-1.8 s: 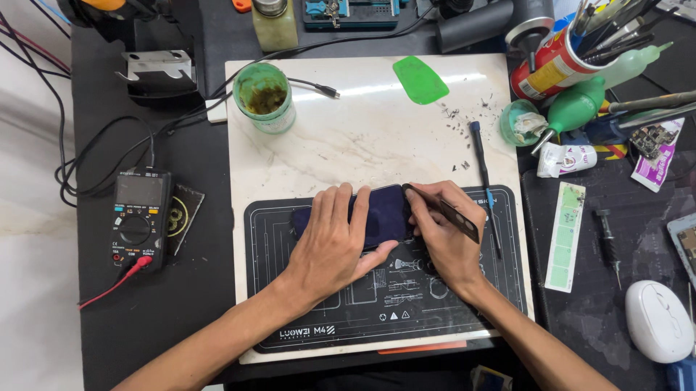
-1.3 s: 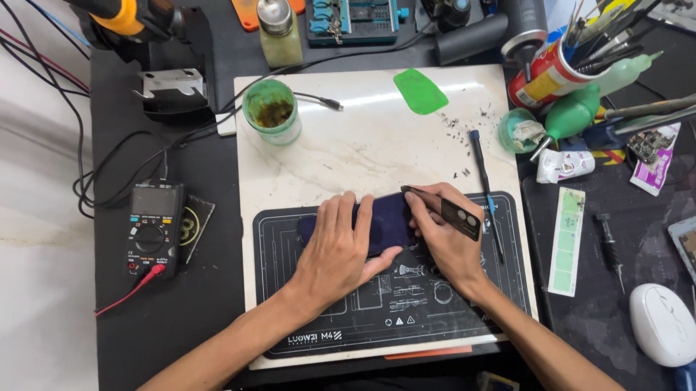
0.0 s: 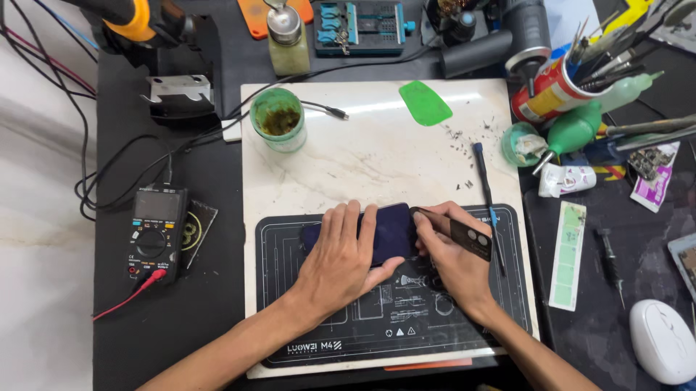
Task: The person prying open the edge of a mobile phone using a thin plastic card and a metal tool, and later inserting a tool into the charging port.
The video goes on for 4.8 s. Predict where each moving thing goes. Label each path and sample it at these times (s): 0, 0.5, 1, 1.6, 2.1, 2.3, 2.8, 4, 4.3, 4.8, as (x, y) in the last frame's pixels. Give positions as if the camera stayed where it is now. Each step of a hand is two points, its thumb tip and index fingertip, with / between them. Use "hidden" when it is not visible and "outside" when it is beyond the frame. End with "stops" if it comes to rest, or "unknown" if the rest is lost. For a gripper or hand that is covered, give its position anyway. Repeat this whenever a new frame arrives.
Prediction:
dark smartphone screen: (359, 239) (366, 252) (367, 252) (365, 252) (362, 246) stops
thin black pry card tool: (454, 231) (472, 239) (471, 244) (467, 239) (456, 250) (452, 259) (461, 268) (448, 263) (439, 255) (427, 244)
left hand: (400, 264)/(369, 205) (398, 287)/(379, 221) (396, 290)/(383, 225) (384, 294)/(388, 229) (387, 304)/(362, 223) (401, 308)/(364, 221) (399, 309)/(364, 225) stops
right hand: (414, 210)/(413, 212) (430, 235)/(431, 238) (433, 241)/(429, 235) (433, 254)/(434, 246) (426, 259)/(427, 252) (426, 261)/(419, 249) (427, 264)/(422, 248) (416, 254)/(411, 238) (406, 247)/(402, 232) (397, 240)/(391, 223)

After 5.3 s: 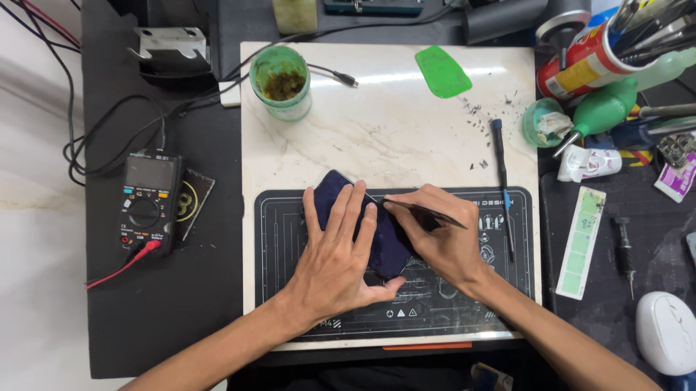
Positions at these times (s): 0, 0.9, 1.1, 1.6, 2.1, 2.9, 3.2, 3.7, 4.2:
dark smartphone screen: (362, 225) (368, 225) (369, 225) (404, 206) stops
thin black pry card tool: (425, 213) (484, 244) (482, 243) (505, 241) (499, 248) (483, 246) (483, 245) (457, 209) (433, 168)
left hand: (400, 289)/(366, 210) (399, 285)/(379, 206) (395, 284)/(381, 205) (416, 276)/(412, 183) (421, 274)/(416, 178) (417, 276)/(399, 182) stops
right hand: (391, 209)/(388, 196) (436, 243)/(434, 231) (436, 240)/(435, 229) (460, 234)/(460, 222) (458, 238)/(458, 227) (446, 224)/(447, 215) (446, 224)/(450, 216) (424, 191)/(428, 184) (400, 156)/(404, 152)

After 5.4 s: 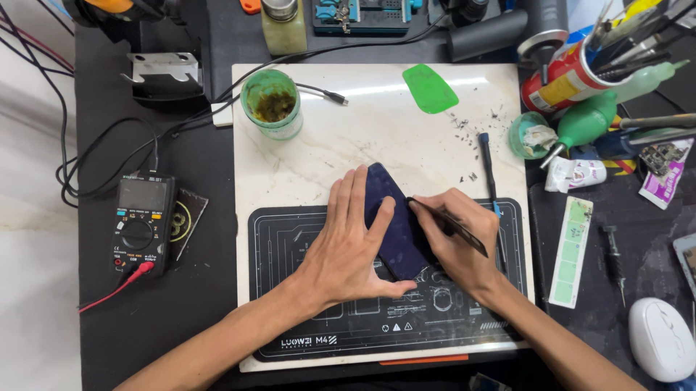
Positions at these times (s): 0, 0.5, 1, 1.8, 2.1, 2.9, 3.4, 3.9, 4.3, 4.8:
thin black pry card tool: (449, 223) (425, 181) (459, 213) (497, 262) (497, 254) (553, 253) (531, 279) (533, 277) (531, 279) (541, 277)
left hand: (413, 290)/(389, 197) (413, 290)/(389, 198) (412, 290)/(387, 195) (413, 287)/(387, 193) (415, 288)/(394, 190) (444, 264)/(445, 216) (440, 256)/(433, 228) (441, 256)/(430, 242) (442, 259)/(429, 243) (443, 252)/(426, 233)
right hand: (415, 205)/(419, 198) (392, 168)/(396, 166) (423, 213)/(423, 205) (454, 254)/(454, 247) (454, 251)/(454, 247) (491, 247)/(491, 232) (482, 253)/(482, 232) (480, 255)/(473, 234) (476, 260)/(469, 238) (480, 250)/(490, 232)

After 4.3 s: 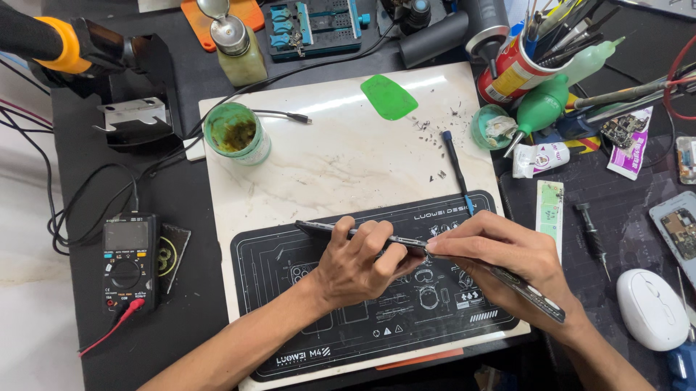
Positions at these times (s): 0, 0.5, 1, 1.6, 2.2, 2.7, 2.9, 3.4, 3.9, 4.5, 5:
thin black pry card tool: (497, 275) (506, 272) (504, 288) (451, 315) (448, 308) (441, 304) (434, 305) (466, 303) (483, 289) (474, 308) (481, 281)
left hand: (422, 264)/(401, 251) (421, 258)/(396, 242) (424, 261)/(382, 241) (417, 253)/(379, 236) (419, 256)/(379, 233) (415, 245)/(388, 221) (415, 241)/(386, 220) (423, 256)/(385, 228) (424, 260)/(384, 234) (423, 264)/(383, 236) (425, 268)/(381, 239)
right hand: (446, 262)/(433, 242) (448, 252)/(452, 234) (449, 255)/(460, 242) (418, 271)/(435, 260) (418, 257)/(435, 254) (417, 254)/(428, 245) (414, 252)/(427, 244) (426, 254)/(436, 251) (432, 259)/(441, 249) (429, 264)/(438, 256) (432, 267)/(437, 248)

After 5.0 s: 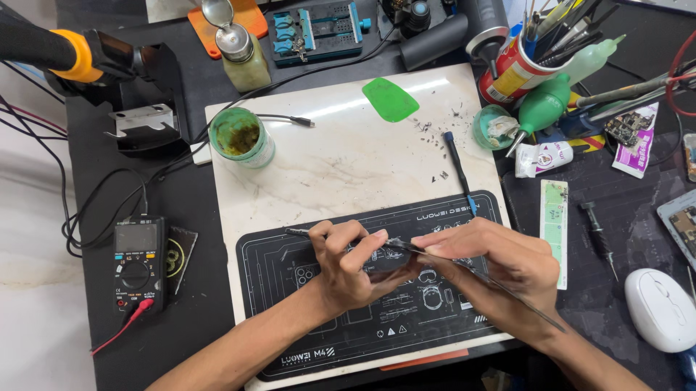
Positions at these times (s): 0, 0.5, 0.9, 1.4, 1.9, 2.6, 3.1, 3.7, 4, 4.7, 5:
dark smartphone screen: (352, 239) (353, 239) (352, 238) (351, 240) (352, 240) (349, 240) (351, 240) (351, 243) (351, 244) (371, 227) (379, 251)
thin black pry card tool: (481, 280) (479, 283) (460, 319) (488, 285) (483, 295) (459, 322) (475, 290) (485, 302) (486, 302) (561, 239) (516, 216)
left hand: (426, 268)/(380, 239) (425, 270)/(381, 241) (424, 268)/(382, 238) (427, 273)/(381, 241) (427, 273)/(381, 241) (421, 270)/(376, 242) (424, 269)/(374, 261) (424, 278)/(375, 260) (427, 284)/(375, 261) (437, 250)/(398, 190) (389, 203)/(386, 189)
right hand: (431, 266)/(435, 247) (432, 271)/(436, 252) (421, 264)/(432, 257) (429, 271)/(431, 250) (429, 269)/(436, 254) (421, 265)/(423, 260) (424, 266)/(429, 251) (425, 270)/(421, 256) (425, 272)/(421, 256) (494, 216)/(501, 208) (462, 212)/(461, 205)

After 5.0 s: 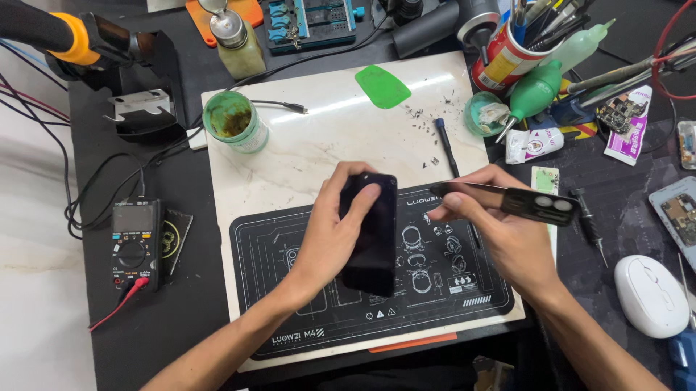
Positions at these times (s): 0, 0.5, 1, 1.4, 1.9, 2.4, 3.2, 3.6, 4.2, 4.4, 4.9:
dark smartphone screen: (369, 234) (391, 236) (400, 230) (402, 228) (401, 227) (397, 227) (398, 230) (399, 231) stops
thin black pry card tool: (505, 200) (475, 219) (496, 256) (495, 261) (487, 272) (478, 270) (449, 234) (474, 260) (429, 206) (430, 202) (435, 185)
left hand: (379, 186)/(377, 173) (367, 234)/(352, 190) (425, 295)/(399, 193) (423, 291)/(398, 190) (426, 290)/(392, 200) (422, 292)/(389, 207) (423, 292)/(386, 211) (424, 294)/(385, 217) stops
right hand: (452, 196)/(451, 190) (431, 220)/(435, 212) (452, 251)/(453, 240) (451, 252)/(452, 242) (453, 253)/(453, 240) (444, 247)/(446, 236) (421, 221)/(422, 209) (442, 241)/(445, 232) (400, 194)/(401, 185) stops

